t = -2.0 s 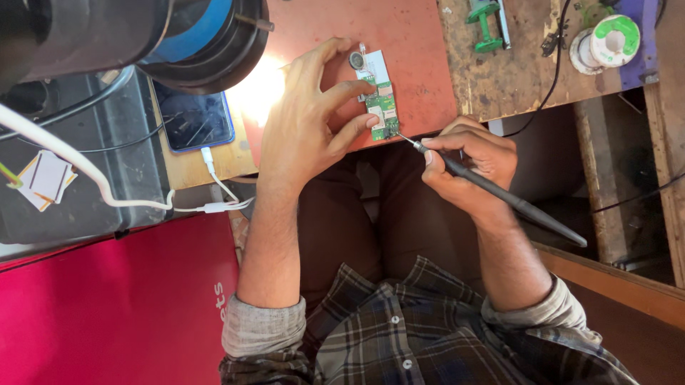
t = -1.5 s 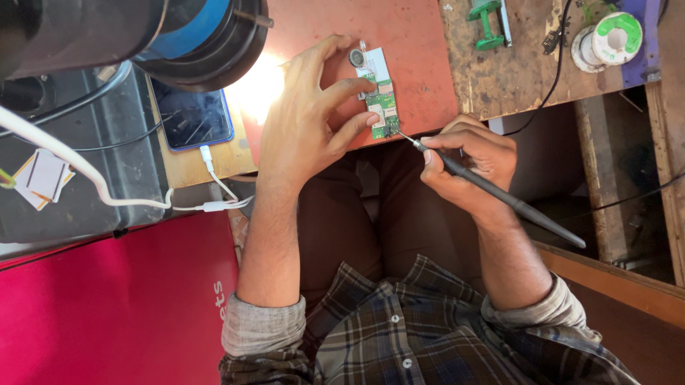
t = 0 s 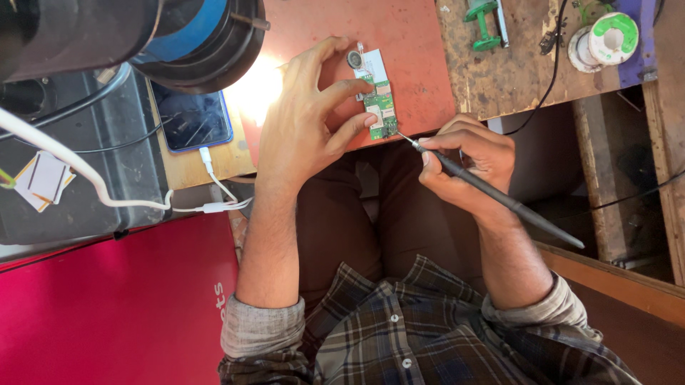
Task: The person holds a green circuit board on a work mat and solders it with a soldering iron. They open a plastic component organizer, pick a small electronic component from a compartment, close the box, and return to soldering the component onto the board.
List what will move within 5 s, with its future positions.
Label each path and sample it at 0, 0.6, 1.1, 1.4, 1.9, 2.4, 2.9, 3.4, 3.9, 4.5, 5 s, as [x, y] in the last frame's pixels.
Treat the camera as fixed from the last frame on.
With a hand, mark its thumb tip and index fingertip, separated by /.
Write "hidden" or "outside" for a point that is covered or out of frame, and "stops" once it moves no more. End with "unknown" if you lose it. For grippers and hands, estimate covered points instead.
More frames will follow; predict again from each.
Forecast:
black-handled pen-like soldering tool: [490, 190] [493, 189] [500, 187] [505, 187] stops
left hand: [373, 121]/[364, 88] [374, 120]/[365, 89] [383, 115]/[374, 82] [386, 115]/[377, 82] stops
right hand: [428, 152]/[428, 141] [428, 150]/[430, 140] [437, 148]/[439, 137] [441, 147]/[442, 137] [440, 146]/[440, 135] [441, 146]/[441, 135] [443, 145]/[444, 135] stops

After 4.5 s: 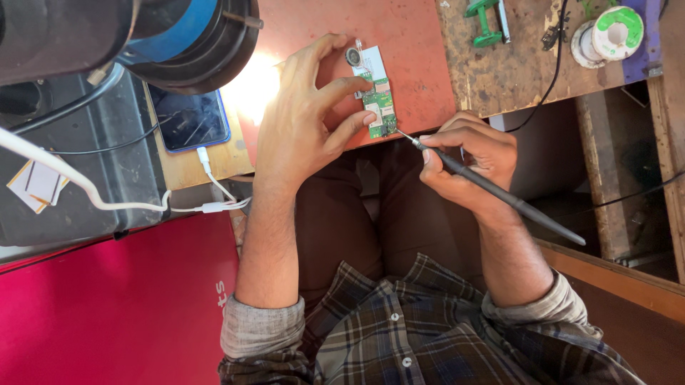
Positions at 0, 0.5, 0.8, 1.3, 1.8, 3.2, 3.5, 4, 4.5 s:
black-handled pen-like soldering tool: [490, 187] [490, 188] [492, 189] [491, 190] [490, 185] [488, 175] [486, 175] [486, 176] [480, 177]
left hand: [373, 119]/[363, 88] [374, 119]/[363, 90] [374, 121]/[364, 91] [375, 122]/[365, 91] [374, 120]/[364, 89] [373, 121]/[365, 74] [371, 120]/[365, 72] [371, 120]/[365, 72] [368, 124]/[363, 80]

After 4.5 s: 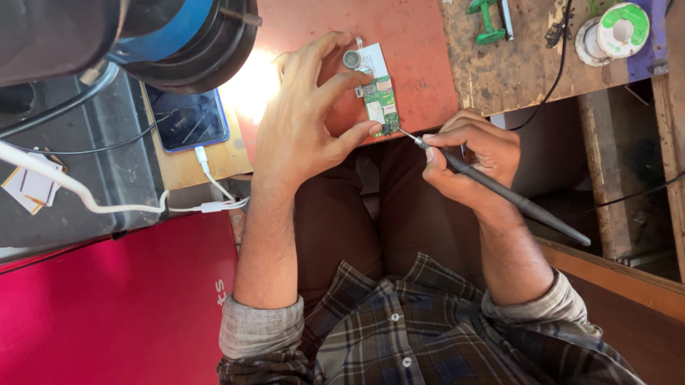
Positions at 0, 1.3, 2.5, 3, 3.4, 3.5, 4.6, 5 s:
black-handled pen-like soldering tool: [495, 186] [493, 183] [493, 182] [488, 182] [493, 181] [490, 180] [490, 176] [485, 172]

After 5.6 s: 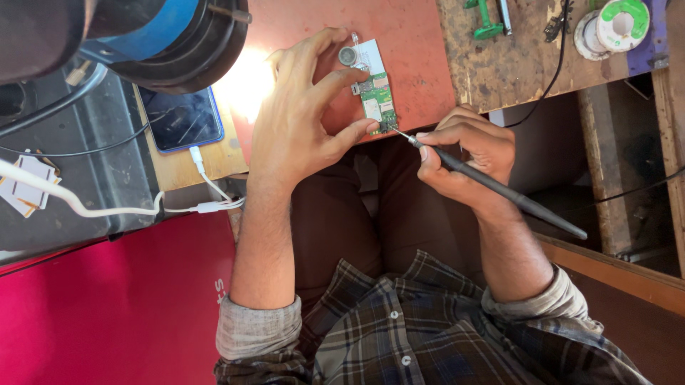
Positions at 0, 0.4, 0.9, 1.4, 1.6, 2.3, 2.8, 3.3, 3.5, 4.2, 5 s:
left hand: [370, 127]/[359, 77] [370, 127]/[359, 76] [369, 127]/[361, 78] [377, 128]/[367, 79] [378, 130]/[369, 80] [375, 132]/[366, 85] [374, 132]/[364, 85] [371, 130]/[361, 84] [370, 131]/[362, 84] [371, 130]/[361, 83] [602, 323]/[598, 302]
right hand: [425, 146]/[426, 135] [426, 148]/[427, 138] [426, 150]/[429, 140] [433, 149]/[435, 141] [436, 149]/[437, 141] [433, 149]/[434, 143] [429, 153]/[432, 145] [428, 147]/[429, 141] [428, 147]/[429, 139] [432, 148]/[432, 140] outside

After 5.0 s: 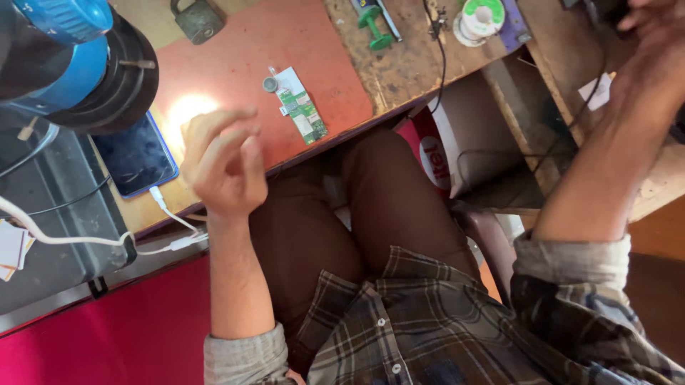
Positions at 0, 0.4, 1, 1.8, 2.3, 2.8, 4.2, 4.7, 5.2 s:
wooden drawer with purple front: [321, 148] [318, 183] [276, 222] [296, 239] [294, 259] stops
clear plastic component organizer box: hidden hidden hidden [330, 206] [315, 205] [321, 216] outside outside outside
left hand: [258, 141]/[254, 132] [308, 228]/[291, 222] [292, 252]/[286, 264] [329, 322]/[323, 323] [312, 331]/[306, 328] [308, 348]/[302, 342] outside outside outside

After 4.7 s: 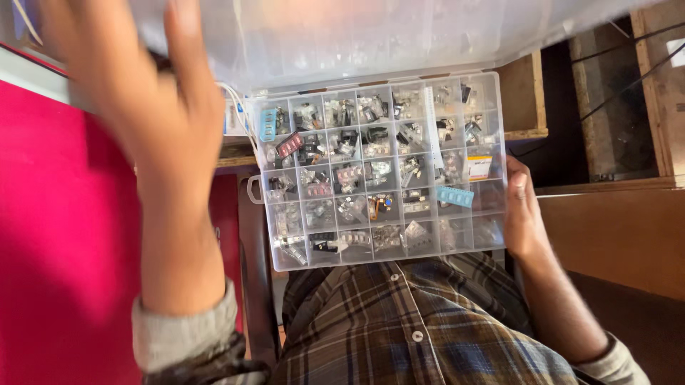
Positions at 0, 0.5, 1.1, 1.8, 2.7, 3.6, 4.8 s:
clear plastic component organizer box: [380, 169] [381, 148] [374, 142] stops
small clear strip of electronic components: [488, 231] [488, 231] [488, 231] [477, 222] [487, 209] [482, 209] [403, 192]
left hand: [188, 46]/[159, 6] [260, 62]/[189, 13] [400, 209]/[396, 183] [407, 223]/[411, 194] [403, 212]/[409, 194] [394, 211]/[408, 195] [347, 190]/[360, 179]
right hand: [526, 175]/[498, 156] [528, 159]/[494, 143] [497, 191]/[490, 180] [476, 221]/[486, 208] [502, 201]/[512, 200] [490, 217]/[493, 211] [464, 199]/[465, 189]

